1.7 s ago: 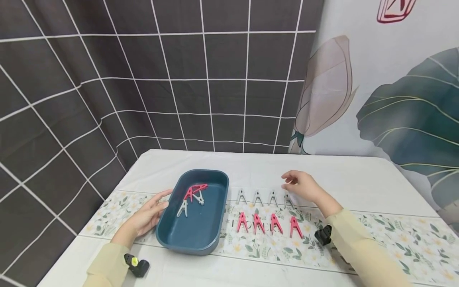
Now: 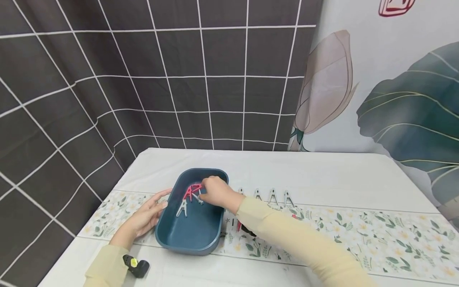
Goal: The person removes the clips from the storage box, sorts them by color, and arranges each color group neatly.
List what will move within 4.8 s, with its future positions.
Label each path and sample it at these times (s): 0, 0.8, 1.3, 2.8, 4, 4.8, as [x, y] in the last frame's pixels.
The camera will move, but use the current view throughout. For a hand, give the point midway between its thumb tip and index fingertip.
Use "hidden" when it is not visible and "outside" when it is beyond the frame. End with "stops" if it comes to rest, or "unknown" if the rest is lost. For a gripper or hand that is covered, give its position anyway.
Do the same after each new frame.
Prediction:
white plastic clip: [198, 197] [195, 196] [195, 196] [202, 185] [245, 173] [280, 175]
right hand: [203, 193] [201, 201] [205, 198] [207, 186] [248, 174] [283, 173]

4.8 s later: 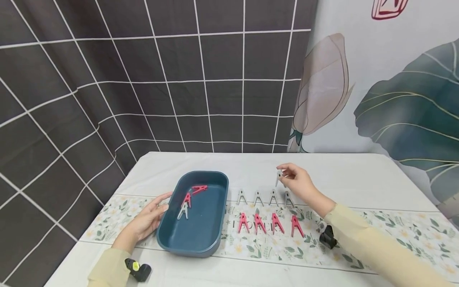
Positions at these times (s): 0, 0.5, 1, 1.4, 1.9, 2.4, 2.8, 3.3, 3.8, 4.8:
white plastic clip: [279, 176] [302, 185] [306, 196] [306, 198] stops
right hand: [282, 174] [300, 183] [309, 192] [310, 195] [309, 194] [303, 189] [284, 184] [250, 182] [213, 188] [186, 207]

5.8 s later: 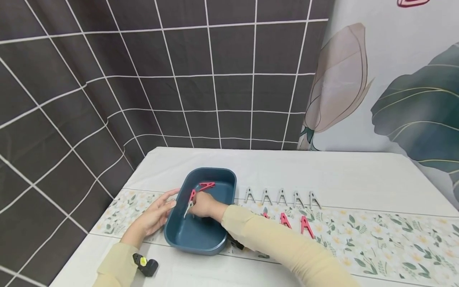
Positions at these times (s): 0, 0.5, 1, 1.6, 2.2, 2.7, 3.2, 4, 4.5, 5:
white plastic clip: [189, 208] [189, 213] [193, 212] [197, 214] [202, 217] [202, 210] [211, 202] [250, 190] [277, 189] [303, 193]
right hand: [194, 214] [191, 220] [200, 215] [205, 213] [211, 212] [207, 210] [216, 202] [255, 190] [280, 189] [306, 193]

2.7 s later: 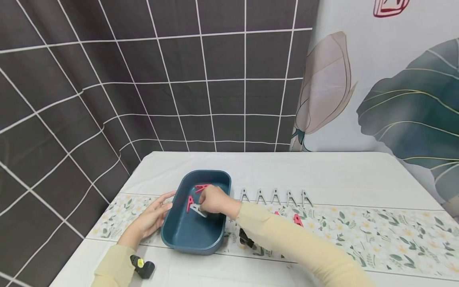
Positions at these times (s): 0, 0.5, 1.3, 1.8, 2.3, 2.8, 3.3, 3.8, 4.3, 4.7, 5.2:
white plastic clip: [198, 210] [206, 202] [244, 187] [269, 186] [294, 189] [312, 194] [318, 197] stops
right hand: [202, 210] [212, 202] [248, 189] [273, 188] [298, 191] [317, 193] [325, 196] [328, 198] [330, 199] [323, 195] [290, 185]

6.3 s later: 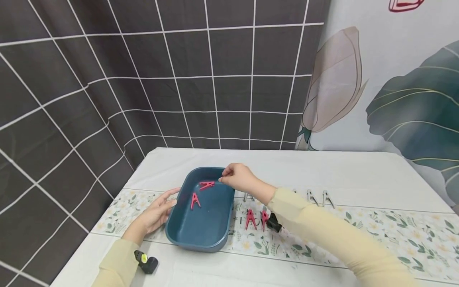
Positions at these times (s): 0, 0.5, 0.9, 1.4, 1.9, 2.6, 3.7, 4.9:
red plastic clip: [195, 200] [195, 200] [195, 200] [195, 200] [194, 199] [193, 207] [196, 208] [212, 183]
right hand: [224, 179] [207, 179] [199, 185] [200, 195] [194, 205] [195, 207] [198, 207] [213, 183]

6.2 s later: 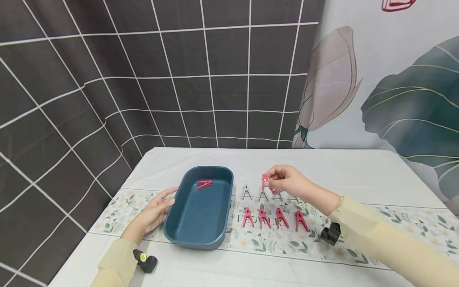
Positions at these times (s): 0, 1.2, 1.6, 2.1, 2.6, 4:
red plastic clip: [268, 183] [306, 210] [314, 214] [316, 220] stops
right hand: [269, 182] [308, 209] [317, 214] [321, 216] [322, 215] [253, 159]

